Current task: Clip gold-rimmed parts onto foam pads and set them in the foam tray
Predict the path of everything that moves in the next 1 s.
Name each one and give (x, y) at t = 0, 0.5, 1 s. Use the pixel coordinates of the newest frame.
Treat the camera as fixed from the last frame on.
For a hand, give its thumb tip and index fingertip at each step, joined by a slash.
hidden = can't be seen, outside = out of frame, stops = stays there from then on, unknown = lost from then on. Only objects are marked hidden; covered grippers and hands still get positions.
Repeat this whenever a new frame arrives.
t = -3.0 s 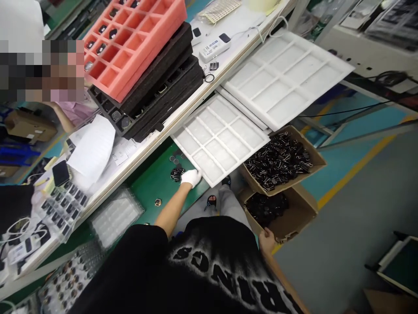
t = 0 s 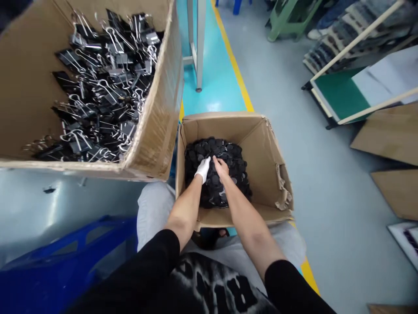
handful of black round foam pads: (212, 166) (227, 157) (313, 116)
right hand: (214, 160)/(217, 160) (224, 153)/(226, 150) (305, 99)/(305, 103)

